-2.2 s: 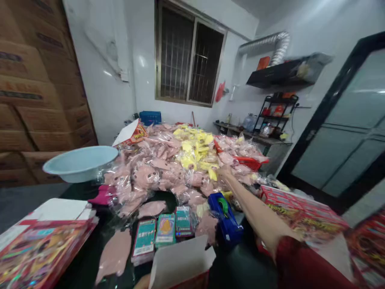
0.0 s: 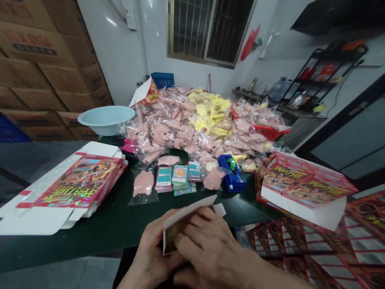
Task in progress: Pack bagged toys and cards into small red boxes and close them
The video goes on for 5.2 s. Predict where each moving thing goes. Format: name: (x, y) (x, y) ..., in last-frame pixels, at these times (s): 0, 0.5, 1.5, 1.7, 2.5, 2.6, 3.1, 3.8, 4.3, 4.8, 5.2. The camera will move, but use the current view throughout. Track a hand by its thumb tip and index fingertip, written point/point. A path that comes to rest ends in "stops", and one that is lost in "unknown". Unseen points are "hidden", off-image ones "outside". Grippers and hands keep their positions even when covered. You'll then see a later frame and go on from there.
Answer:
small red printed box: (183, 223) (175, 227) (159, 235) (160, 236) (159, 233) (159, 233) (168, 219) (185, 210) (183, 203) (193, 198) (195, 198)
bagged yellow toy: (173, 234) (164, 236) (150, 237) (151, 240) (149, 237) (149, 238) (156, 225) hidden hidden hidden hidden
printed trading card: (180, 173) (180, 173) (180, 173) (180, 173) (177, 173) (177, 173) (208, 153) (191, 188) (180, 198) hidden hidden
right hand: (169, 288)/(178, 253) (193, 180)/(192, 179) (197, 164)/(190, 161) (181, 166)/(178, 166) (179, 187)/(179, 181) (180, 186)/(179, 182) (212, 155)/(221, 138) (203, 182)/(200, 178) (195, 217)/(194, 193) (206, 200)/(212, 187) (217, 199)/(218, 184)

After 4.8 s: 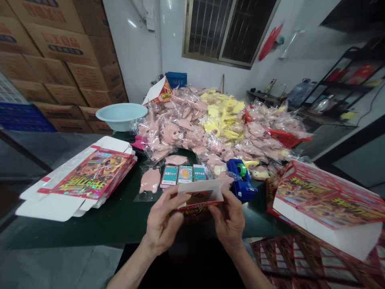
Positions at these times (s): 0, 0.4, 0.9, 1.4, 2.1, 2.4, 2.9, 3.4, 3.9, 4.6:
small red printed box: (199, 202) (201, 203) (202, 209) (202, 211) (200, 206) (197, 202) (196, 198) (195, 198) (198, 202) (201, 205)
left hand: (183, 212)/(188, 197) (180, 198)/(178, 184) (187, 213)/(188, 209) (190, 205)/(194, 204) (195, 212)/(194, 207) (194, 205)/(192, 192) (194, 204)/(190, 191) (194, 203)/(189, 190) (195, 207)/(191, 196) (196, 214)/(196, 201)
right hand: (212, 205)/(219, 193) (224, 206)/(227, 190) (226, 217)/(223, 206) (224, 213)/(220, 207) (226, 218)/(226, 202) (259, 185)/(258, 184) (252, 177)/(251, 177) (253, 188)/(252, 196) (242, 216)/(241, 219) (204, 208)/(216, 195)

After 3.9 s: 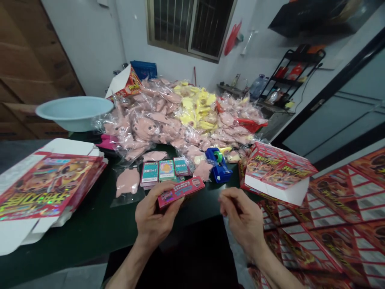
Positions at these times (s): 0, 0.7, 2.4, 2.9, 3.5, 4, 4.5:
small red printed box: (181, 192) (184, 194) (283, 177) (285, 174) stops
small red printed box: (45, 186) (45, 186) (45, 186) (45, 186) (35, 192) (175, 192) (186, 181)
left hand: (179, 197)/(174, 187) (181, 203)/(178, 190) (180, 203)/(189, 194) (54, 197)/(49, 186) (50, 214)/(39, 196) (171, 203)/(166, 189) (178, 193)/(172, 186)
right hand: (222, 196)/(221, 198) (187, 195)/(198, 181) (314, 179)/(306, 172) (179, 161)/(170, 157) (50, 162)/(58, 159) (164, 178)/(166, 188) (204, 176)/(210, 169)

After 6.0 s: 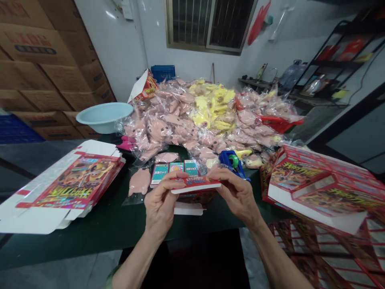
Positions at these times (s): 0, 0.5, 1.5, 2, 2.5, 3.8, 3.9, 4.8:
left hand: (177, 188)/(181, 189) (186, 195)/(195, 186) (185, 197)/(191, 190) (186, 197)/(178, 182) (186, 198)/(178, 183) (185, 196)/(179, 184) (185, 196)/(179, 184) (187, 203)/(184, 193)
right hand: (216, 185)/(210, 181) (216, 190)/(212, 183) (217, 192)/(214, 179) (242, 175)/(245, 179) (247, 176)/(249, 183) (204, 211)/(203, 206) (200, 210)/(200, 205) (196, 206)/(209, 217)

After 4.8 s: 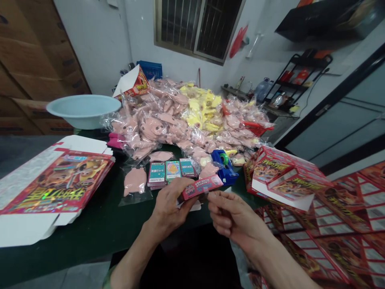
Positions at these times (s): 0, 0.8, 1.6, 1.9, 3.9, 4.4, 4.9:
small red printed box: (202, 188) (206, 190) (204, 187) (202, 186) hidden (182, 200) (189, 207)
bagged yellow toy: hidden hidden hidden hidden hidden (240, 127) (206, 174)
left hand: (195, 194)/(195, 185) (195, 199)/(206, 188) (195, 194)/(209, 184) (194, 188)/(206, 180) unknown
right hand: (209, 194)/(217, 204) (205, 199)/(220, 205) (213, 188)/(206, 201) (209, 211)/(210, 218) (224, 150)/(225, 146) (243, 121)/(245, 124) (218, 167)/(217, 176)

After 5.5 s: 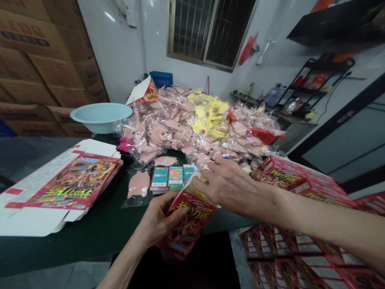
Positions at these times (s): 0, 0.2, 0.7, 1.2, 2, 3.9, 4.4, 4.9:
small red printed box: (189, 221) (190, 221) (187, 209) (186, 212) (192, 215) hidden hidden hidden
bagged yellow toy: (202, 195) (203, 191) (200, 180) (193, 186) (193, 191) hidden hidden hidden
left hand: (189, 208)/(190, 202) (188, 209)/(190, 201) (183, 210)/(183, 197) (185, 211)/(183, 194) (194, 211)/(191, 199) unknown
right hand: (203, 185)/(203, 190) (204, 194)/(202, 195) (194, 187)/(192, 145) (200, 189)/(190, 181) (210, 190)/(199, 171) (212, 170)/(210, 165) (193, 182)/(191, 183) (193, 183)/(193, 190)

